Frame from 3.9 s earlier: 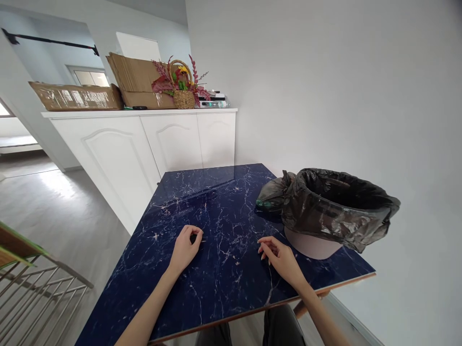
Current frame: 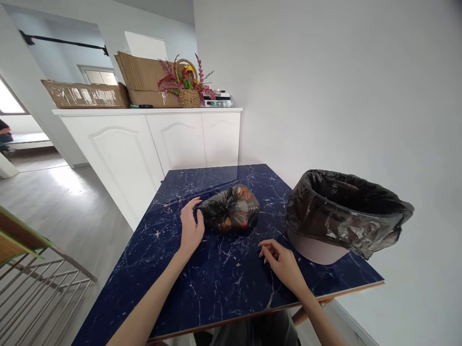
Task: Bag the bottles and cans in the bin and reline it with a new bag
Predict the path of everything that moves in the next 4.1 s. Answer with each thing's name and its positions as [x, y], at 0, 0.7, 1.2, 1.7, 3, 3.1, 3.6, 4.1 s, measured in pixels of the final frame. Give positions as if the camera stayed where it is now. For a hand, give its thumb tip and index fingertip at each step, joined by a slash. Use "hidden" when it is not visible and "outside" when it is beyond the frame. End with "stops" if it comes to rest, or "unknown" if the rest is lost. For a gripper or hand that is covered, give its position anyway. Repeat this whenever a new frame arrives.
black plastic bag: [230, 209] [233, 209] [232, 215] [226, 224] [222, 249] [221, 251] [217, 254] [217, 254]
left hand: [201, 210]/[202, 201] [220, 217]/[219, 213] [216, 228]/[217, 222] [183, 222]/[181, 220] [184, 249]/[189, 239] [181, 247]/[185, 233] [180, 235]/[181, 222] [185, 233]/[189, 231]
right hand: [262, 246]/[259, 248] [262, 247]/[259, 248] [230, 232]/[229, 226] [250, 249]/[253, 253] [235, 298]/[220, 294] [239, 305]/[222, 300] [242, 285]/[234, 258] [250, 258]/[242, 241]

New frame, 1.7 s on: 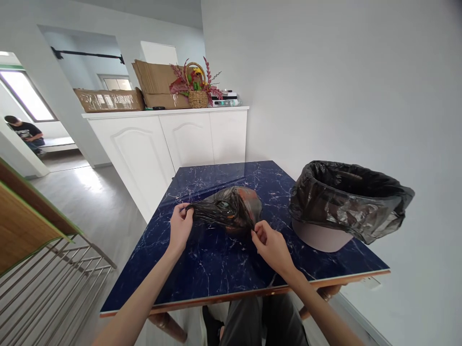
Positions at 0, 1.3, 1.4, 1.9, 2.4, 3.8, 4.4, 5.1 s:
black plastic bag: [231, 210] [228, 232] [227, 234] [222, 236] [223, 236] [219, 237] [219, 239] [221, 240]
clear water bottle with teal cap: hidden hidden hidden [208, 216] [207, 215] [150, 187] [159, 199] [160, 197]
left hand: [192, 207]/[191, 206] [194, 232]/[197, 225] [191, 230]/[195, 220] [190, 219]/[191, 209] [194, 217]/[198, 217] [143, 170]/[127, 182] [158, 183]/[144, 193] [211, 241]/[207, 235]
right hand: [252, 232]/[255, 235] [239, 272]/[225, 269] [241, 278]/[226, 273] [245, 261]/[238, 240] [252, 238]/[246, 224] [263, 231]/[264, 218] stops

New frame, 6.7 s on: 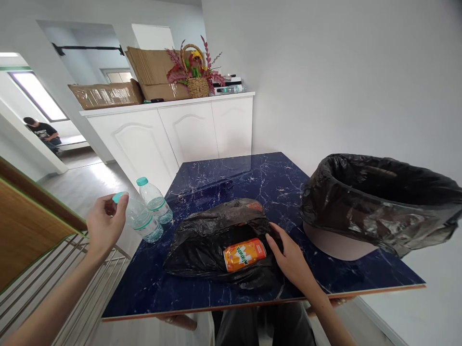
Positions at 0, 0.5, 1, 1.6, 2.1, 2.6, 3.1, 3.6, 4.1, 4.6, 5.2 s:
black plastic bag: [221, 243] [221, 243] [224, 236] [224, 242] [224, 242] [227, 242] [235, 240] [235, 238] [227, 244] stops
orange soda can: [245, 254] [245, 254] [246, 253] [145, 252] [134, 246] [139, 247] stops
orange soda can: [250, 206] [250, 206] [250, 206] [250, 206] [250, 206] [250, 206] [247, 211] [241, 218] [179, 213] [175, 214] [174, 213]
left hand: [128, 197]/[120, 198] [122, 207]/[104, 198] [244, 268]/[239, 245] [143, 252]/[125, 234] [142, 241]/[110, 220] [180, 257]/[186, 249] [233, 229]/[233, 217] [244, 226]/[240, 211] [165, 224]/[171, 199] [174, 208]/[184, 199] [186, 211]/[194, 200]

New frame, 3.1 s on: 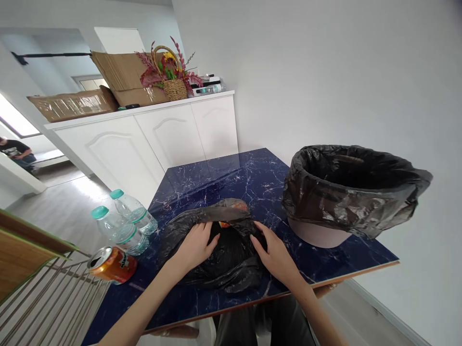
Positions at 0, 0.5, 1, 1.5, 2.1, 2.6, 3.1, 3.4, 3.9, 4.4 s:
black plastic bag: [220, 246] [221, 244] [213, 251] [212, 251] [213, 252] [219, 258] [212, 290] [209, 304] [228, 286] [230, 275]
orange soda can: [232, 213] [226, 222] [150, 228] [156, 226] [154, 226] stops
left hand: [218, 235]/[218, 222] [229, 230]/[225, 215] [135, 243]/[142, 214] [155, 220]/[165, 209] [168, 222]/[176, 209] [167, 253]/[179, 244] [133, 315]/[154, 311] [130, 328]/[151, 320] [190, 287]/[203, 261] [207, 236]/[204, 223]
right hand: [254, 238]/[253, 223] [254, 237]/[253, 223] [253, 239]/[252, 224] [253, 240]/[252, 225] [252, 241]/[252, 224] [270, 264]/[266, 244] unknown

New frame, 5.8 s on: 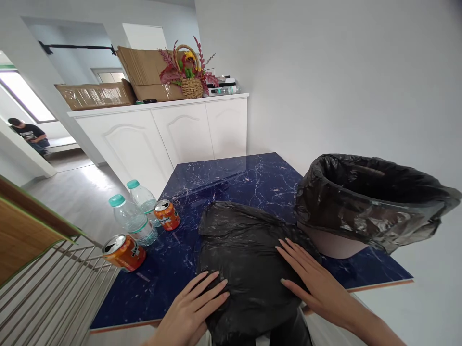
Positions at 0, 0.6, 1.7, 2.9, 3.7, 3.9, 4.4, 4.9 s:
black plastic bag: [249, 267] [235, 250] [239, 246] [237, 275] [268, 265] [263, 256] [259, 256] [260, 259]
left hand: [205, 314]/[231, 297] [185, 233]/[186, 232] [218, 244]/[222, 225] [207, 283]/[199, 244] [267, 272]/[271, 243] [262, 270]/[277, 244] [248, 270]/[258, 246] [240, 289]/[243, 269]
right hand: [286, 284]/[278, 249] [288, 258]/[284, 258] unknown

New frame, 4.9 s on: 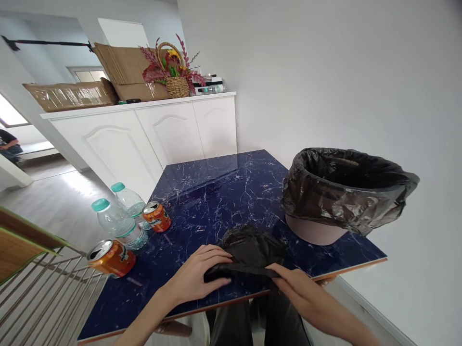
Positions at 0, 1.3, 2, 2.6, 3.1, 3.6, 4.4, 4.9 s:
black plastic bag: [249, 254] [246, 243] [258, 233] [253, 199] [262, 187] [265, 189] [270, 193] [270, 193]
left hand: [231, 284]/[234, 264] [241, 257]/[247, 233] [260, 253]/[264, 234] [263, 206]/[261, 197] [280, 195]/[279, 188] unknown
right hand: [274, 275]/[257, 265] [251, 246]/[247, 227] [291, 242]/[282, 234] [284, 242]/[280, 240] [283, 240]/[279, 239] [283, 241]/[278, 240] [319, 232]/[312, 215] [336, 196]/[343, 190]

